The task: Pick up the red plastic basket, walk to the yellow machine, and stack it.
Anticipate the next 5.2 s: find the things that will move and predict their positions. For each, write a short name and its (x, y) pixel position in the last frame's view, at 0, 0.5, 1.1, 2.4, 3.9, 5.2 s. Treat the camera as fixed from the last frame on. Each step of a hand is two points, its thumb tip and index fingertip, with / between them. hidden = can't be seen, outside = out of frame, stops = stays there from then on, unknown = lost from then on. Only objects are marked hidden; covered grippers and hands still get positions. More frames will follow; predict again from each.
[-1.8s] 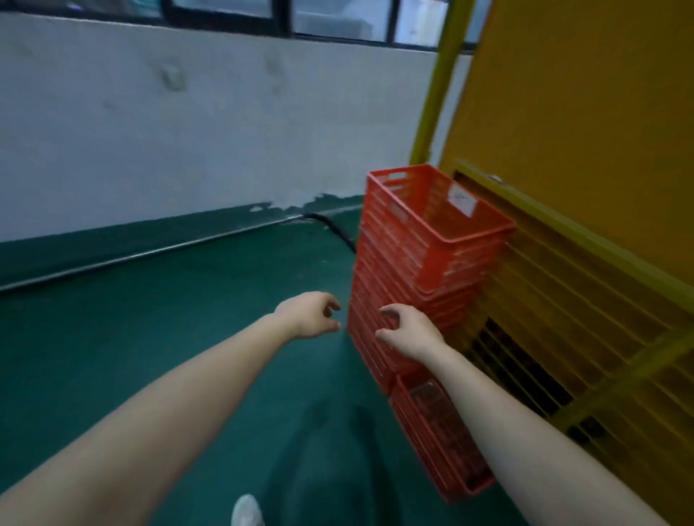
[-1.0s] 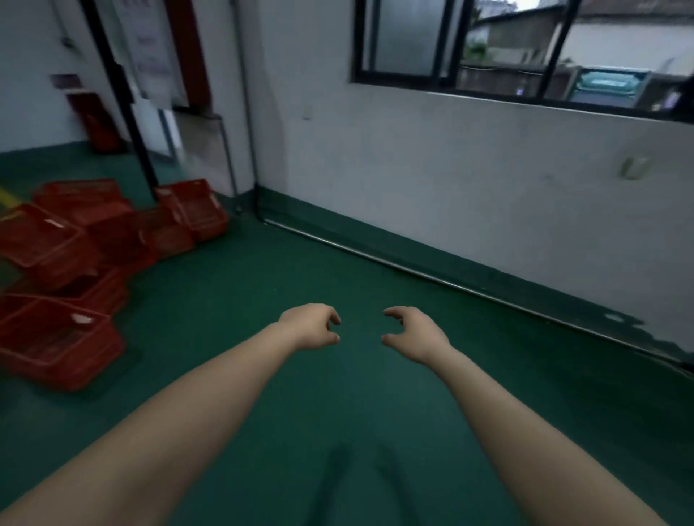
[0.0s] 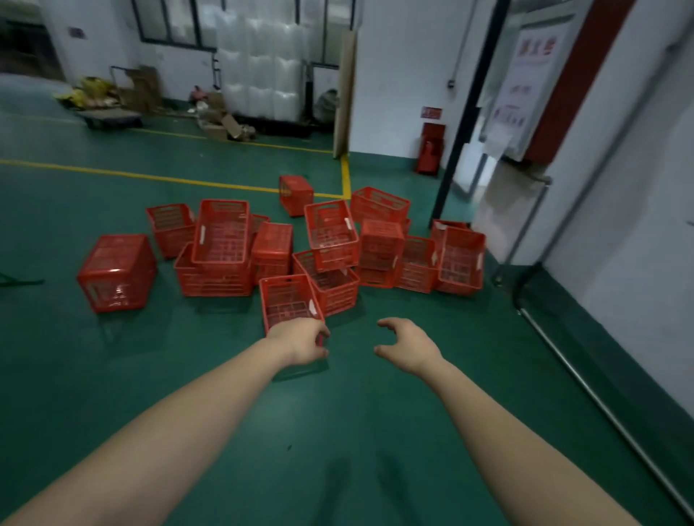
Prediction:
red plastic basket with torn white label: (291, 307) (291, 307) (291, 307) (291, 307) (284, 307) (253, 250)
left hand: (329, 351)/(330, 332) (270, 268)/(273, 258) (252, 215)/(258, 211) (273, 244)/(283, 249) (255, 293)/(258, 301) (250, 214)/(258, 215)
right hand: (376, 347)/(378, 320) (297, 269)/(300, 255) (265, 219)/(271, 214) (278, 248)/(286, 254) (260, 306)/(258, 307) (236, 220)/(240, 228)

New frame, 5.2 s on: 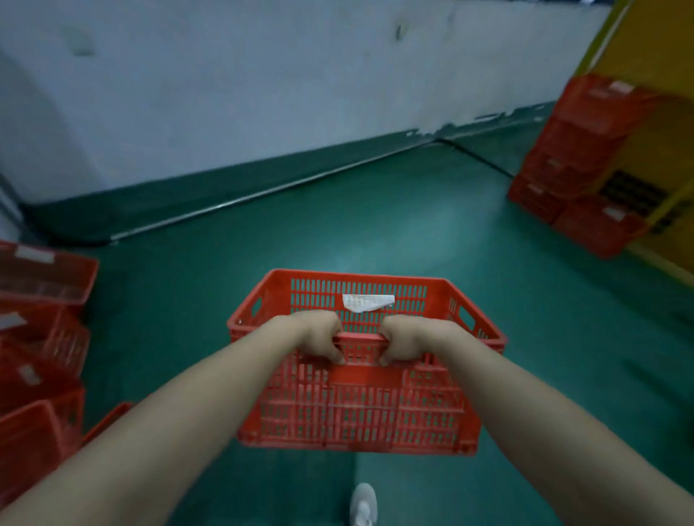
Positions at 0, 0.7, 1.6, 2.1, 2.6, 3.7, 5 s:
red plastic basket with torn white label: (363, 360) (558, 251) (620, 157) (642, 140) (671, 124) (674, 142) (619, 189)
left hand: (342, 362)/(329, 354) (545, 239)/(536, 233) (604, 150)/(599, 148) (627, 135)/(624, 134) (655, 122)/(653, 122) (660, 143)/(655, 143) (606, 191)/(604, 189)
right hand: (380, 363)/(381, 353) (580, 251)/(580, 246) (625, 162)/(630, 160) (647, 143)/(650, 141) (671, 131)/(673, 131) (672, 148)/(674, 151) (616, 195)/(618, 194)

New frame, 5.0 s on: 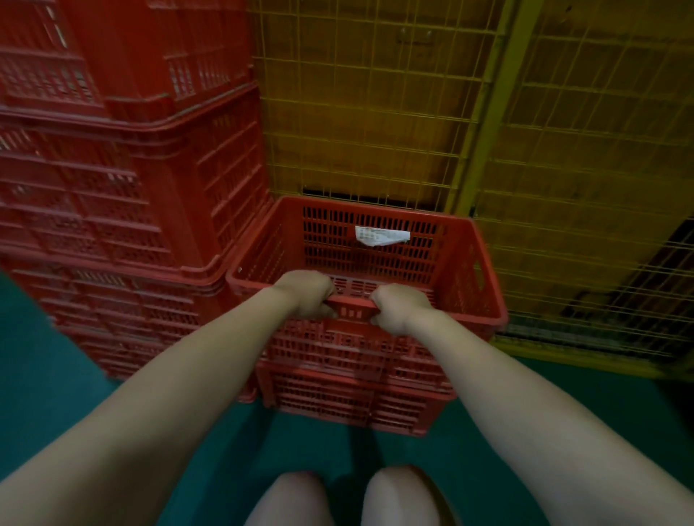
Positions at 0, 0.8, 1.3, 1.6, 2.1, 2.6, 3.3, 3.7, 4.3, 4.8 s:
red plastic basket with torn white label: (367, 287) (362, 290) (362, 287) (364, 286) (373, 243) (373, 243) hidden hidden hidden hidden
left hand: (336, 313)/(325, 302) (331, 316)/(314, 305) (357, 306)/(311, 307) (349, 283)/(316, 307) (374, 193)/(362, 213) unknown
right hand: (372, 317)/(376, 315) (366, 323)/(380, 320) (358, 325)/(369, 320) (348, 325)/(364, 321) (468, 210)/(451, 201) unknown

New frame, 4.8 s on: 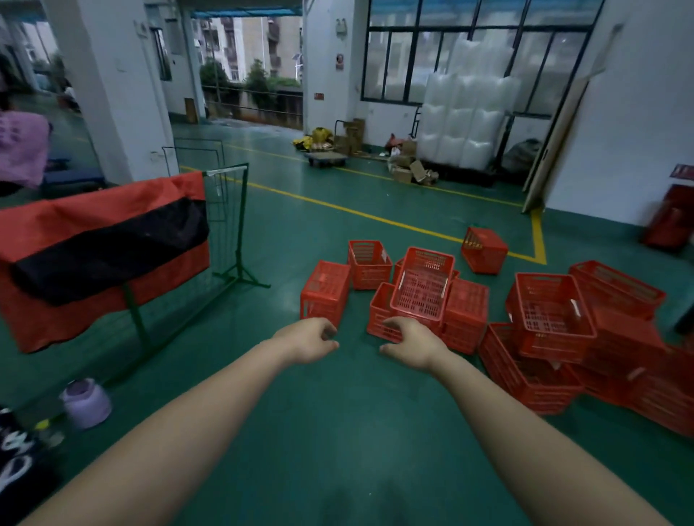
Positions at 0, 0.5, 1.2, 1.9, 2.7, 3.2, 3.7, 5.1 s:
red plastic basket: (325, 292) (325, 292) (325, 292) (325, 292) (325, 292) (331, 288) (326, 292) (278, 268)
left hand: (338, 342)/(334, 330) (358, 255)/(352, 253) (332, 216)/(325, 214) (316, 211)/(307, 212) (313, 262)/(305, 269) (315, 276)/(308, 279) (326, 277)/(320, 279) (302, 246)/(299, 252)
right hand: (381, 349)/(385, 321) (378, 255)/(379, 242) (344, 216)/(344, 210) (325, 211)/(317, 207) (315, 261)/(305, 261) (314, 270)/(312, 271) (324, 269)/(322, 272) (282, 236)/(279, 237)

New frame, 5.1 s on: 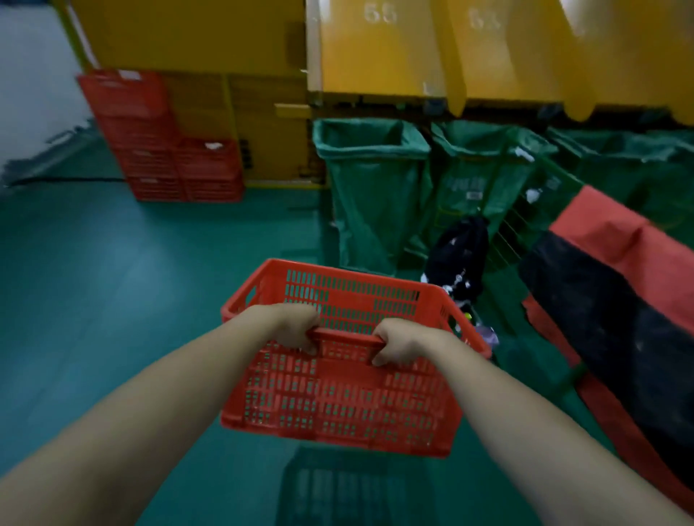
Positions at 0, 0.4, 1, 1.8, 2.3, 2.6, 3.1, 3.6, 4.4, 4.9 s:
red plastic basket: (349, 358) (289, 305) (152, 215) (143, 123) (144, 104) (141, 88) (162, 79) (172, 74) (188, 92) (194, 111)
left hand: (312, 352)/(310, 345) (241, 300)/(236, 293) (99, 211)/(99, 204) (111, 120)/(110, 119) (120, 102)/(120, 101) (121, 88)/(120, 87) (145, 77)/(145, 77) (158, 75)/(157, 75) (177, 96)/(176, 97) (182, 118)/(179, 118)
right hand: (374, 363)/(378, 361) (310, 298)/(317, 292) (159, 211)/(165, 204) (151, 120)/(156, 119) (151, 102)/(153, 102) (147, 90)/(148, 88) (166, 80)/(169, 79) (177, 76)/(178, 74) (191, 96)/(193, 98) (196, 118)/(199, 119)

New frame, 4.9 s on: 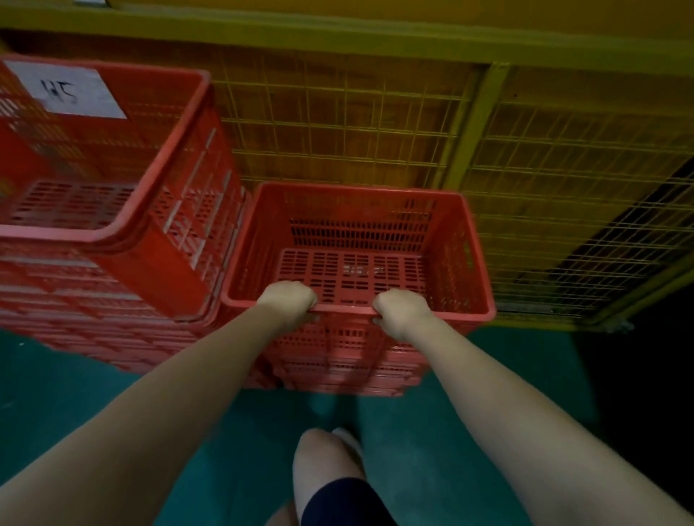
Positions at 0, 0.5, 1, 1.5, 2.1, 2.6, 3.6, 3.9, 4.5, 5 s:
red plastic basket: (358, 269) (354, 276) (357, 281) (399, 390) (399, 390) (399, 390) hidden hidden hidden hidden
left hand: (317, 314)/(302, 311) (311, 327)/(297, 322) (309, 337)/(312, 312) (332, 354)/(330, 301) outside unknown
right hand: (375, 316)/(381, 312) (374, 333)/(381, 334) (392, 343)/(381, 318) (458, 358)/(429, 305) outside/(214, 359) unknown

